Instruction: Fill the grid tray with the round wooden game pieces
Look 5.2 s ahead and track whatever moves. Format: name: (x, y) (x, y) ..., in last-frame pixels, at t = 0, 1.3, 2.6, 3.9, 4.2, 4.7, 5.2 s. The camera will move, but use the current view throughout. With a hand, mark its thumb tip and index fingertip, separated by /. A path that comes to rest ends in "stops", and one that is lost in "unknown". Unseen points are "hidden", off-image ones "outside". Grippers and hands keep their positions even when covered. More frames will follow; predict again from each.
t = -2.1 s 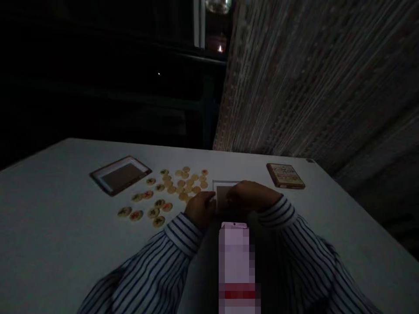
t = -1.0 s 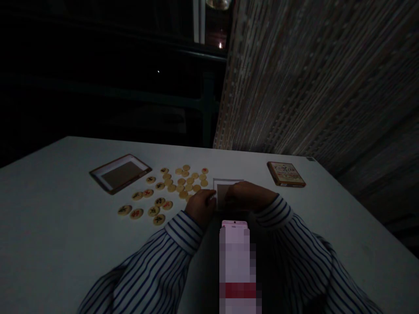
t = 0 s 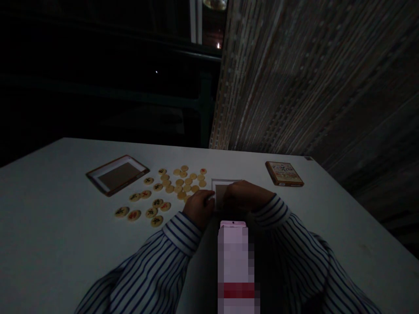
left hand: (211, 199)/(214, 193) (211, 199)/(215, 193) (217, 200)/(219, 196) (221, 203)/(224, 199) (212, 189)/(215, 187) (209, 189)/(211, 186) (172, 203)/(174, 199)
right hand: (229, 205)/(229, 208) (228, 207)/(225, 208) (239, 201)/(236, 204) (245, 197)/(243, 200) (244, 182)/(244, 186) (238, 178)/(235, 179) (229, 178)/(226, 177)

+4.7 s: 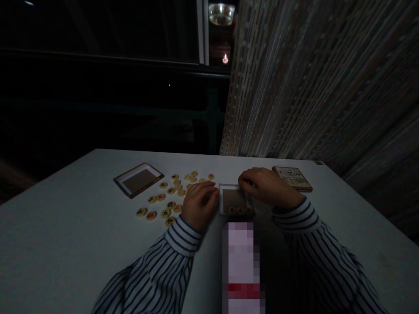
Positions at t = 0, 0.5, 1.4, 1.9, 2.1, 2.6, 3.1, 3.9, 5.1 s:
round wooden game piece with dark character: (170, 222) (170, 222) (170, 222) (170, 222) (170, 222) (171, 223) (170, 219) (184, 212) (224, 195)
left hand: (216, 193)/(217, 190) (184, 204)/(185, 200) (169, 226)/(173, 215) (170, 227)/(173, 215) (170, 226)/(173, 216) (171, 226)/(175, 216) (173, 222)/(174, 212) (185, 218)/(186, 208) (228, 199)/(223, 192)
right hand: (242, 182)/(240, 184) (234, 182)/(231, 182) (198, 206)/(201, 206) (203, 205)/(204, 206) (204, 206)/(204, 206) (205, 205)/(205, 204) (206, 203)/(207, 202) (224, 189)/(221, 186) (233, 188)/(232, 190)

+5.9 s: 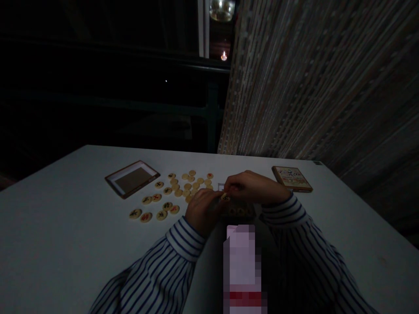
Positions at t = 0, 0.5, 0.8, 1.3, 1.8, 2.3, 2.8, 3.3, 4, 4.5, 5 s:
round wooden game piece with dark character: (225, 196) (223, 195) (220, 192) (223, 193) (224, 202) (222, 205) (221, 206) hidden hidden hidden hidden
left hand: (224, 201)/(225, 194) (221, 193)/(219, 192) (219, 191)/(217, 191) (216, 191)/(215, 191) (214, 200)/(216, 197) (216, 203)/(219, 201) stops
right hand: (233, 193)/(226, 195) (227, 192)/(220, 192) (219, 199)/(218, 192) (225, 197)/(222, 192) (227, 204)/(225, 201) (226, 208)/(226, 207) (225, 209)/(226, 208) (227, 206)/(228, 208) (226, 207)/(226, 208) (226, 209)/(227, 209) (226, 211)/(228, 211)

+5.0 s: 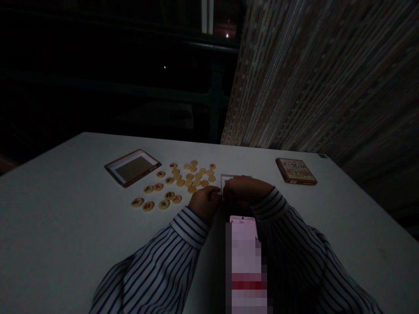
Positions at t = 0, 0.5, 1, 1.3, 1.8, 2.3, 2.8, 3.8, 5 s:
right hand: (229, 201)/(231, 201) (230, 200)/(229, 200) (231, 198)/(230, 199) (236, 193)/(234, 195) (235, 196)/(233, 199) (234, 198)/(235, 201) (235, 197)/(234, 201) (240, 197)/(238, 199) (237, 181)/(237, 183)

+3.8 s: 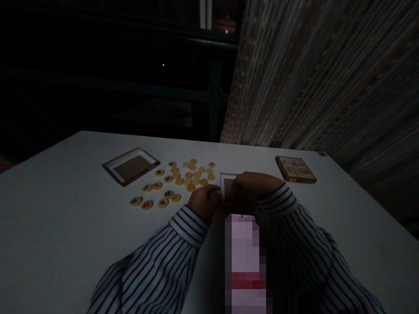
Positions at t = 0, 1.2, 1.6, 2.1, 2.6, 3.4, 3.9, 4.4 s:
left hand: (218, 194)/(220, 190) (216, 187)/(218, 186) (213, 181)/(213, 181) (186, 173)/(184, 174) (152, 172)/(150, 173) (142, 180)/(143, 179) (162, 206)/(162, 197) (165, 210)/(164, 200)
right hand: (240, 195)/(238, 198) (236, 179)/(237, 181) (234, 176)/(235, 179) (231, 170)/(230, 173) (226, 171)/(220, 170) (224, 172)/(218, 169) (204, 185)/(200, 184) (183, 199)/(184, 199)

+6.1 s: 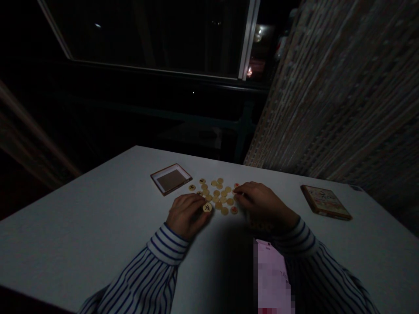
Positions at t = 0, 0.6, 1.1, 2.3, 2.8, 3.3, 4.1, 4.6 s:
round wooden game piece with dark character: (207, 208) (228, 203) (252, 193) (255, 201) (254, 203) (251, 197) (256, 198) (254, 209)
left hand: (207, 213)/(208, 203) (228, 208)/(230, 198) (252, 198)/(252, 189) (251, 202)/(252, 199) (253, 201)/(247, 198) (251, 199)/(245, 195) (249, 202)/(246, 198) (243, 210)/(247, 205)
right hand: (238, 196)/(234, 194) (255, 189)/(250, 191) (266, 187)/(261, 188) (260, 199)/(254, 198) (258, 198)/(253, 198) (254, 202)/(248, 195) (258, 202)/(253, 196) (257, 210)/(254, 208)

